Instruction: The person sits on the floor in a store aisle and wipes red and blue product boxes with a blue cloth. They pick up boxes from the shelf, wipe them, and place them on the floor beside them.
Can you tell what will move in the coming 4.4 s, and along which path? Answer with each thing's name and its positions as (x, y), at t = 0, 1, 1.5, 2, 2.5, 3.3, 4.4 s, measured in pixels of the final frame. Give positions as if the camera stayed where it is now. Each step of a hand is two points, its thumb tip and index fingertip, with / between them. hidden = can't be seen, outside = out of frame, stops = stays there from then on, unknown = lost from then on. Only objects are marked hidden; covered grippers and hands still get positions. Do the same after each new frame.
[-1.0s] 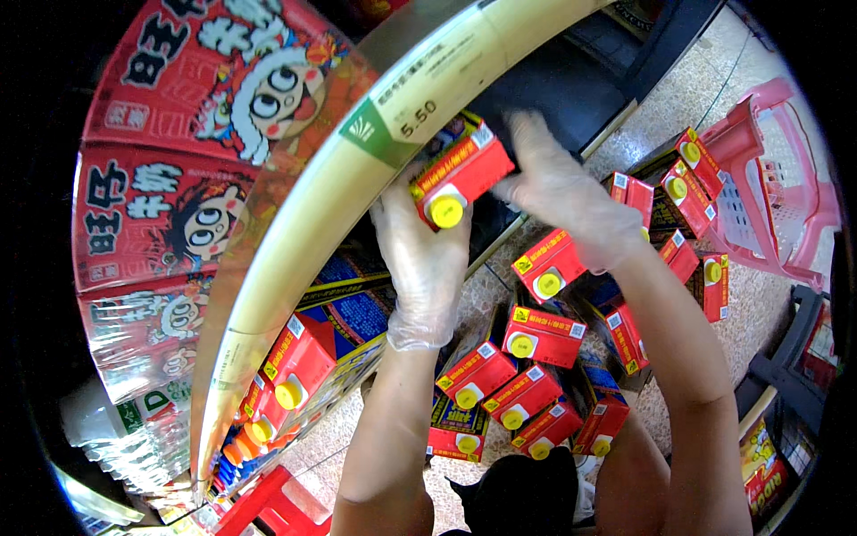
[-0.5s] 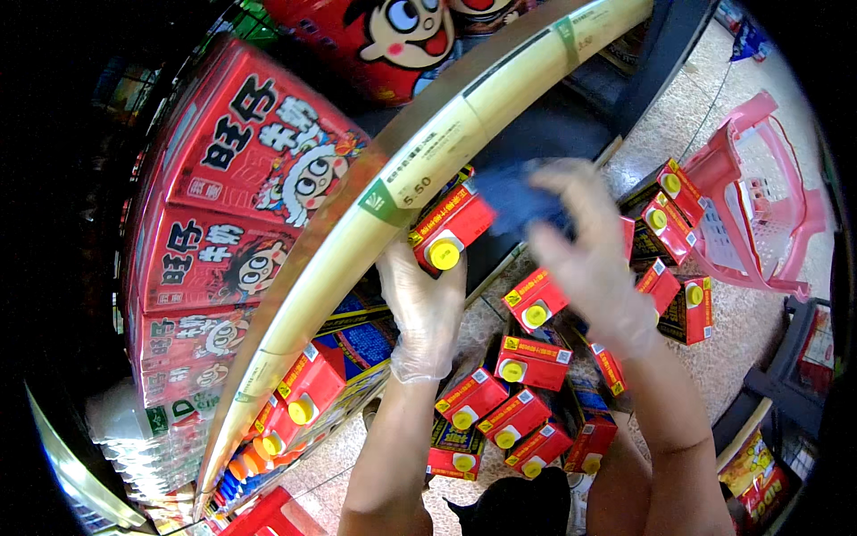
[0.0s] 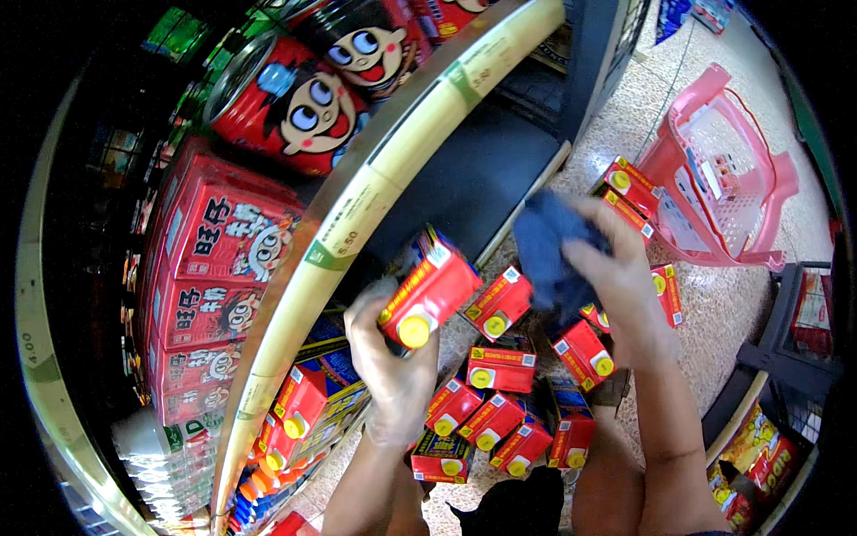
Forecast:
red and blue carton with yellow cap: (428, 288) (599, 346) (588, 373) (612, 364) (599, 350) (638, 349) (680, 351)
blue cloth: (556, 252) (704, 181) stops
left hand: (425, 321)/(386, 294) (667, 422)/(599, 260) (624, 440)/(626, 291) (629, 430)/(660, 305) (623, 442)/(673, 308) (662, 439)/(724, 319) (550, 328)/(552, 298)
right hand: (560, 253)/(549, 213) (625, 415)/(688, 336) (620, 431)/(655, 278) (640, 430)/(658, 289) (572, 406)/(655, 302) (613, 418)/(701, 315) (688, 385)/(719, 342)

